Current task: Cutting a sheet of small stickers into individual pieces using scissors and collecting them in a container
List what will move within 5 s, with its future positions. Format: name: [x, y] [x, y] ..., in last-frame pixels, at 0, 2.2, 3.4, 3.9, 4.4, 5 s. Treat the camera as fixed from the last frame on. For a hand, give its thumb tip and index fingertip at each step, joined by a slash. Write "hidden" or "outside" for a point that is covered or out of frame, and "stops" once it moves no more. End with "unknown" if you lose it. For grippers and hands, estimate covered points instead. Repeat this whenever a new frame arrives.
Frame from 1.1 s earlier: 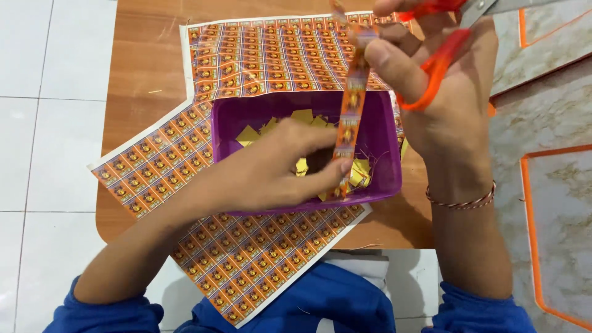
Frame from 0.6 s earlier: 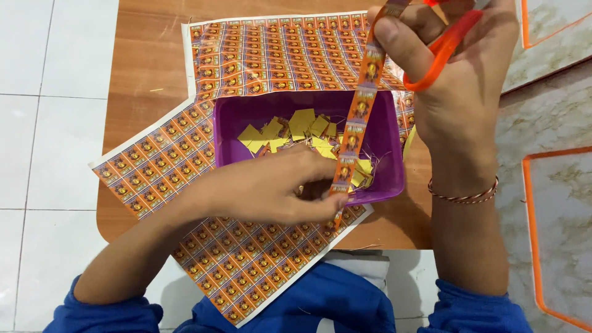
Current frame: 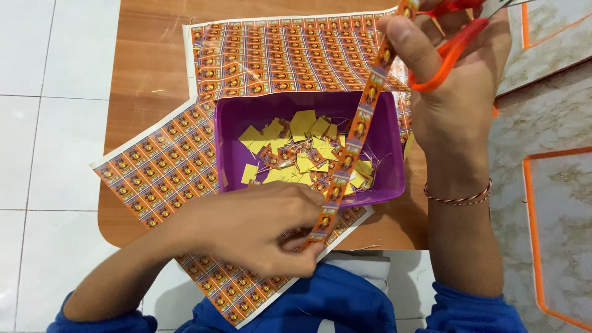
orange-handled scissors: [474, 20] [422, 86] [389, 117] [380, 107] [337, 136] [330, 145]
strip of orange stickers: [359, 128] [350, 29] [339, 55] [322, 54] [306, 56] [320, 61]
left hand: [315, 252]/[283, 243] [325, 34]/[331, 41] [328, 78]/[313, 99] [325, 82]/[306, 91] [311, 76]/[286, 99] [323, 87]/[302, 101]
right hand: [394, 26]/outside [338, 104]/[376, 82] [319, 145]/[351, 118] [324, 155]/[342, 116] [320, 183]/[321, 153] [317, 198]/[294, 160]

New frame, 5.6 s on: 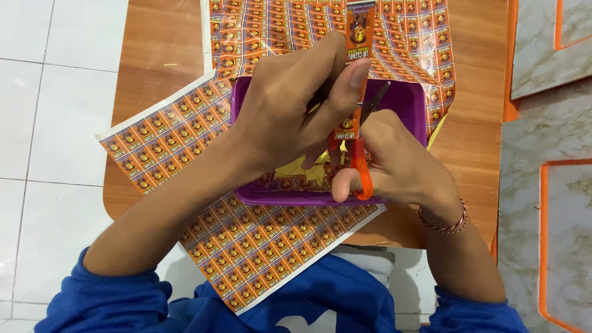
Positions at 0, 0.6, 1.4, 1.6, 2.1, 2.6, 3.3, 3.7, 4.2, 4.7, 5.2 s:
orange-handled scissors: [357, 139] [357, 138] [358, 135] [358, 135] [357, 141] [357, 142] [360, 143] [365, 140] [367, 138] [371, 141] [371, 132]
strip of orange stickers: [359, 44] [356, 43] [362, 45] [362, 46] [361, 48] [358, 49] [364, 53] [369, 59] [373, 58] [379, 61] [380, 62]
left hand: [363, 71]/[332, 91] [358, 68]/[329, 87] [358, 73]/[335, 87] [357, 74]/[334, 88] [358, 78]/[333, 89] [356, 77]/[336, 86] [358, 80]/[334, 93] [365, 87]/[339, 99] [366, 88]/[336, 102] [368, 98]/[341, 108] [366, 95]/[340, 111]
right hand: [330, 195]/[331, 164] [318, 184]/[315, 160] [317, 165]/[320, 171] [315, 163]/[320, 169] [317, 166]/[325, 156] [315, 171]/[327, 166] [317, 167]/[330, 163] [324, 184]/[335, 160] [320, 168]/[337, 159] [332, 176]/[336, 162] [343, 183]/[338, 165]

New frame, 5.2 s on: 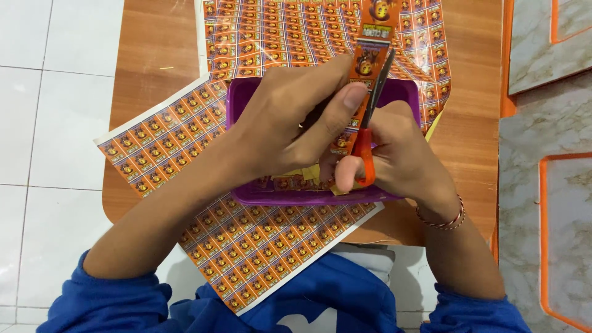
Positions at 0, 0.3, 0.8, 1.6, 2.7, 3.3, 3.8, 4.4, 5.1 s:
orange-handled scissors: [365, 130] [365, 130] [367, 130] [355, 136] [361, 153] [381, 117] [463, 98] [483, 88] [387, 123]
strip of orange stickers: [370, 60] [370, 65] [369, 66] [342, 56] [354, 68] [343, 66] [368, 81] [364, 79] [340, 94]
left hand: [357, 93]/[332, 110] [360, 100]/[337, 104] [363, 103]/[335, 110] [341, 75]/[325, 93] [351, 94]/[320, 114] [341, 86]/[321, 107] [358, 105]/[335, 121] [355, 101]/[334, 117] [342, 65]/[367, 102]
right hand: [338, 181]/[334, 163] [345, 186]/[338, 152] [337, 178]/[339, 155] [325, 190]/[333, 161] [326, 184]/[344, 155] [358, 181]/[367, 136] [381, 97]/[389, 95] [400, 79]/[403, 88] [440, 182]/[327, 107]

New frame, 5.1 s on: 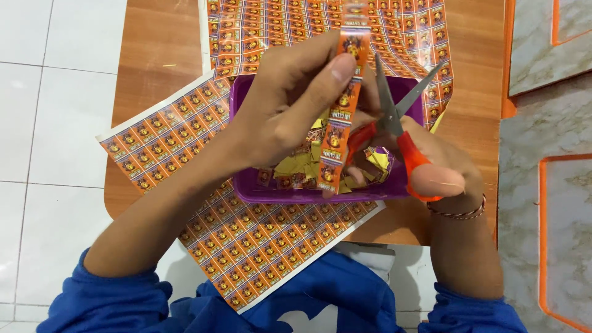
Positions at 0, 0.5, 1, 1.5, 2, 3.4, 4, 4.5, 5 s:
orange-handled scissors: [392, 122] [402, 111] [416, 99] [441, 123] [461, 82] [417, 107] [358, 122] [350, 125] [351, 125]
strip of orange stickers: [347, 93] [334, 61] [333, 63] [300, 130] [276, 115] [346, 50] [323, 36] [332, 38] [334, 40]
left hand: [350, 64]/[373, 101] [334, 37]/[335, 42] [328, 27]/[282, 1] [379, 137]/[357, 124] [353, 87]/[350, 96] [361, 96]/[335, 96] [333, 67]/[317, 79] [341, 75]/[309, 93] [342, 76]/[310, 91]
right hand: [448, 181]/[331, 106] [344, 150]/[345, 143] [354, 126]/[363, 126] [377, 145]/[379, 144] [389, 93]/[392, 94] [345, 126]/[359, 130] [354, 185]/[321, 158] [336, 187]/[323, 163] [336, 185]/[368, 152]

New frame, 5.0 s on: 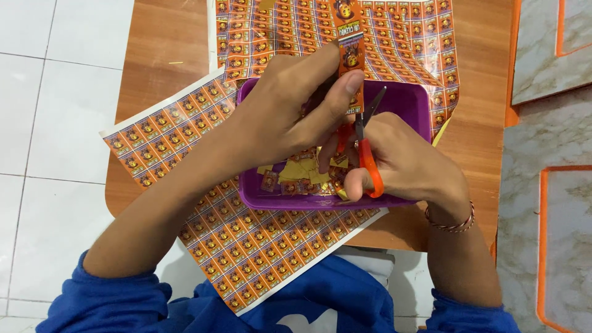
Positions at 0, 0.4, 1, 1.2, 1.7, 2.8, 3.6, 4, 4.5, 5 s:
orange-handled scissors: [360, 130] [360, 129] [359, 127] [359, 126] [397, 110] [470, 111] [387, 122] [369, 129] [398, 106] [481, 79]
strip of orange stickers: [350, 44] [348, 43] [345, 41] [344, 40] [344, 43] [308, 123] [292, 105] [284, 120] [281, 110] [292, 118]
left hand: [356, 81]/[323, 95] [356, 79]/[323, 95] [351, 77]/[317, 94] [352, 75]/[318, 94] [353, 79]/[319, 87] [372, 144]/[340, 151] [356, 85]/[334, 125] [368, 94]/[334, 115] [355, 76]/[331, 107] [368, 101]/[346, 117]
right hand: [344, 190]/[375, 157] [345, 188]/[332, 169] [326, 183]/[337, 158] [325, 177]/[336, 160] [346, 138]/[355, 128] [389, 131]/[397, 132] [377, 182]/[332, 122] [360, 185]/[340, 167] [345, 152]/[350, 117] [403, 88]/[406, 94]

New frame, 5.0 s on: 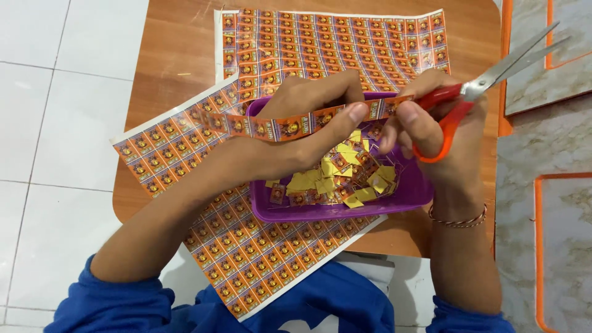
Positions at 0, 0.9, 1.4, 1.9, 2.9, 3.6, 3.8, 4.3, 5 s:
orange-handled scissors: [470, 91] [386, 127] [369, 139] [368, 138] [368, 137] [366, 135] stops
left hand: [367, 110]/[347, 125] [366, 97]/[349, 122] [365, 101]/[343, 119] [366, 114]/[345, 125] [365, 116]/[345, 125] [365, 114]/[345, 126] [365, 114]/[345, 124] [366, 110]/[351, 124] [366, 108]/[351, 125]
right hand: [399, 98]/[402, 104] [396, 178]/[324, 144] [354, 197]/[331, 152] [344, 187]/[344, 150] [347, 188]/[342, 156] [342, 185]/[336, 178] [337, 186]/[341, 182] [335, 182]/[342, 181] [335, 172]/[338, 181]

